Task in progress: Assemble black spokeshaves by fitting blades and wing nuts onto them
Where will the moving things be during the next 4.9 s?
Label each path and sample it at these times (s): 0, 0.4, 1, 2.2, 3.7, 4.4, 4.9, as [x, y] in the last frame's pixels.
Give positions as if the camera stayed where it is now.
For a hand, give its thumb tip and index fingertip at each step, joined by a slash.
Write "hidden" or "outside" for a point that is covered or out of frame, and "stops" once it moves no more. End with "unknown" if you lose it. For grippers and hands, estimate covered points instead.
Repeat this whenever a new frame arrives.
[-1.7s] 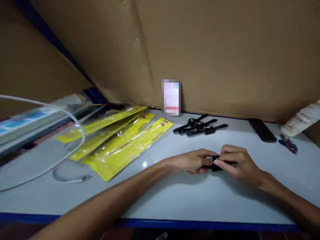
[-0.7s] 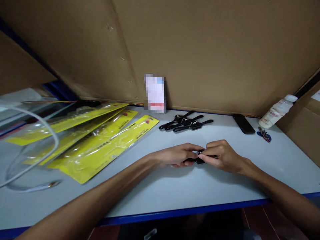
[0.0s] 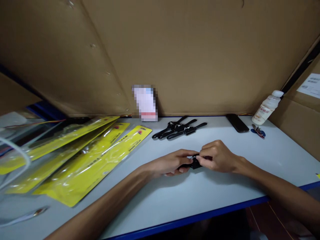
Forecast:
black spokeshave: [195, 162] [197, 162] [193, 164] [195, 172] [196, 155] [199, 154] [214, 134]
left hand: [195, 162]/[202, 161] [194, 162]/[202, 160] [196, 162]/[202, 163] [194, 172]/[197, 172] [197, 158]/[201, 153] [198, 152]/[201, 152] [172, 134]/[176, 120]
right hand: [198, 156]/[205, 165] [198, 154]/[205, 163] [195, 157]/[204, 167] [196, 171]/[195, 166] [200, 142]/[200, 149] [201, 140]/[202, 144] [221, 127]/[219, 127]

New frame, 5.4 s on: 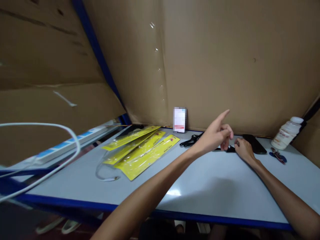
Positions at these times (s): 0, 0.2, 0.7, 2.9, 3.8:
left hand: [228, 135]/[226, 110] [228, 129]/[225, 102] [224, 141]/[219, 117] [238, 137]/[253, 135] [205, 146]/[203, 144]

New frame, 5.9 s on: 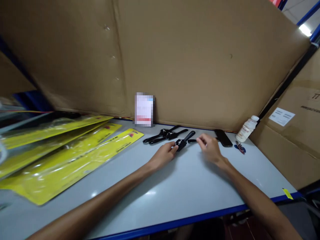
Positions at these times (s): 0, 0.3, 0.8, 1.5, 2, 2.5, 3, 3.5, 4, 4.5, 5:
black spokeshave: [181, 144] [186, 148] [186, 150] [186, 151] [185, 152] [184, 152] [184, 152] [184, 152] stops
left hand: [179, 146]/[176, 151] [180, 152]/[180, 155] [180, 156]/[182, 155] [183, 152]/[181, 159] [184, 153]/[180, 158] [184, 153]/[179, 159] [185, 152]/[177, 158] [185, 152]/[177, 158] stops
right hand: [199, 138]/[200, 141] [184, 151]/[188, 154] [186, 150]/[190, 155] [193, 150]/[186, 149] [193, 150]/[184, 148] [192, 152]/[181, 149] [191, 151]/[182, 147] [192, 153]/[182, 150] [193, 154]/[182, 153] [193, 150]/[184, 143] [187, 150]/[186, 152]

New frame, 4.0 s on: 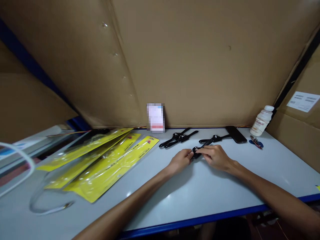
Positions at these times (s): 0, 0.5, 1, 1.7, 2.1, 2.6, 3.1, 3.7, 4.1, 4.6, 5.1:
right hand: [205, 153]/[194, 153] [204, 149]/[196, 143] [198, 150]/[198, 152] [198, 152]/[199, 154] [200, 152]/[198, 151] [199, 153]/[196, 153] [200, 154]/[196, 156] [197, 154]/[196, 156] [201, 153]/[199, 153] [206, 151]/[203, 149] [199, 155]/[197, 153]

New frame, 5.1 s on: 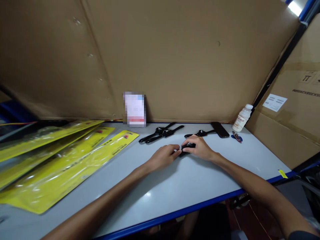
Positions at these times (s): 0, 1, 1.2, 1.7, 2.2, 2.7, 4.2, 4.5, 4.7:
black spokeshave: [202, 133] [202, 133] [202, 134] [210, 127] [210, 121] [190, 140] [185, 145] stops
black spokeshave: [182, 149] [174, 138] [172, 140] [176, 137] [190, 132] stops
left hand: [181, 151]/[177, 157] [170, 139]/[169, 147] [166, 140]/[166, 146] [166, 146]/[171, 138] [187, 129]/[189, 114] [183, 140]/[176, 150] [183, 145]/[182, 154] stops
right hand: [184, 150]/[182, 148] [210, 134]/[205, 131] [211, 136]/[206, 135] [215, 133]/[213, 134] [215, 128]/[213, 128] [199, 141]/[195, 140] [190, 143]/[186, 144] [194, 141]/[188, 144] [194, 143]/[184, 145]

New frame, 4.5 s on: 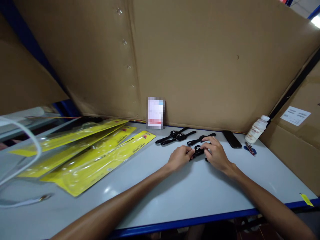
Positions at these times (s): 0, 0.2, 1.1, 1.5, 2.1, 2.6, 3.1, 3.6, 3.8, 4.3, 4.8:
right hand: [206, 148]/[199, 150] [205, 150]/[196, 151] [206, 149]/[196, 149] [205, 149]/[198, 153] [206, 149]/[200, 153] [204, 151]/[195, 152] [201, 149]/[196, 147] [201, 151]/[196, 153] [200, 151]/[197, 150] [200, 152]/[197, 151] [197, 152]/[198, 155]

